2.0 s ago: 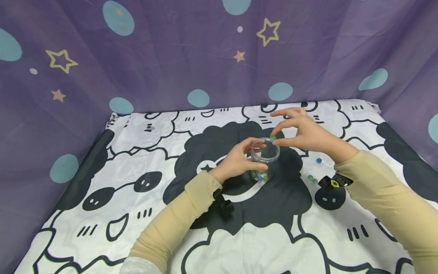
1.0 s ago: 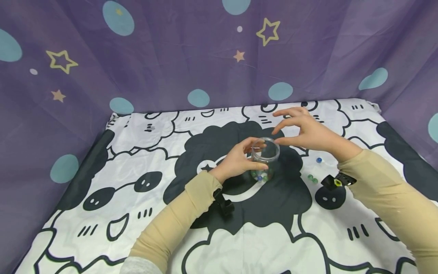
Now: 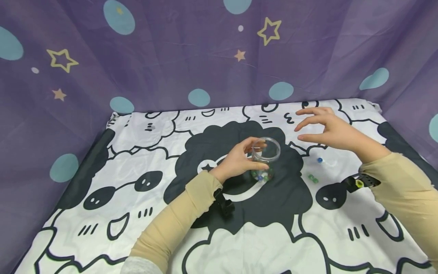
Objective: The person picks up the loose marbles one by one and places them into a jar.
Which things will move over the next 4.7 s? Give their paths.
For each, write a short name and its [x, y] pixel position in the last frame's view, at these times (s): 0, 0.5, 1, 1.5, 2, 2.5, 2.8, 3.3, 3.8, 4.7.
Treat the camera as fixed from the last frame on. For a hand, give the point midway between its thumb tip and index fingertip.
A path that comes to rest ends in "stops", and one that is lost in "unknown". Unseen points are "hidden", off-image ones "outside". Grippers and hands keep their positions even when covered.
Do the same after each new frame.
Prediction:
right hand: [294, 136] [304, 136] [309, 141] [312, 148] [315, 156] stops

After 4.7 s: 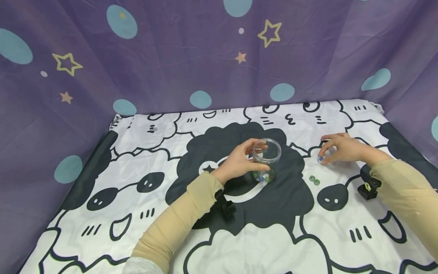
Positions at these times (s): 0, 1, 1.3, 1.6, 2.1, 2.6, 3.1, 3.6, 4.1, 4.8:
blue glass marble: [320, 159] [314, 142] [307, 137] [299, 135] [284, 139] [277, 142] hidden hidden hidden hidden
right hand: [316, 160] [311, 144] [305, 140] [295, 137] [281, 142] [273, 145] [273, 145] [279, 145] [292, 141] [302, 153]

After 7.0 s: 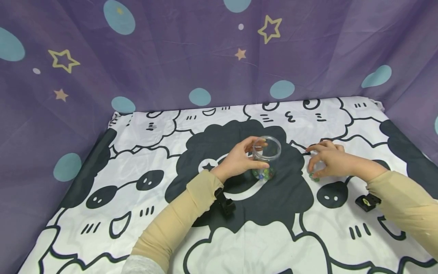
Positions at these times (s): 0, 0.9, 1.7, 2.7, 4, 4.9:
green glass marble: [312, 176] [311, 176] [310, 173] [310, 162] [296, 142] [281, 138]
right hand: [306, 177] [306, 177] [305, 174] [306, 165] [293, 144] [279, 141]

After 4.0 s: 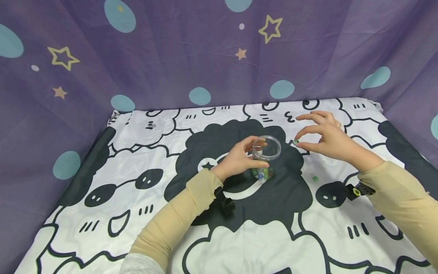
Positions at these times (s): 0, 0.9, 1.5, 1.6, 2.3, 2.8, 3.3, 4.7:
green glass marble: [296, 142] [282, 138] hidden hidden hidden hidden hidden hidden
right hand: [293, 144] [279, 140] [270, 144] [271, 144] [276, 145] [283, 147] [293, 152] [309, 175]

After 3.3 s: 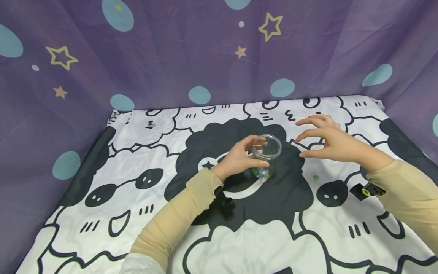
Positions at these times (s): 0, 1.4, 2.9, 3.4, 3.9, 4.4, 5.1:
green glass marble: [315, 177] [315, 177] [315, 177] [315, 177] [315, 178] [313, 174] [307, 165]
right hand: [294, 151] [309, 174] [311, 181] [312, 181] [312, 181] [309, 177] [302, 169]

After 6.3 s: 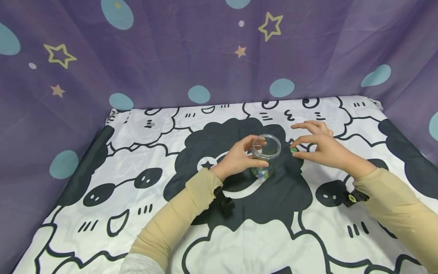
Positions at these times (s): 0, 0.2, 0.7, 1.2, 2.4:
green glass marble: [294, 150] [292, 148] [289, 140] [282, 138] hidden
right hand: [288, 153] [287, 151] [284, 143] [278, 141] [274, 137]

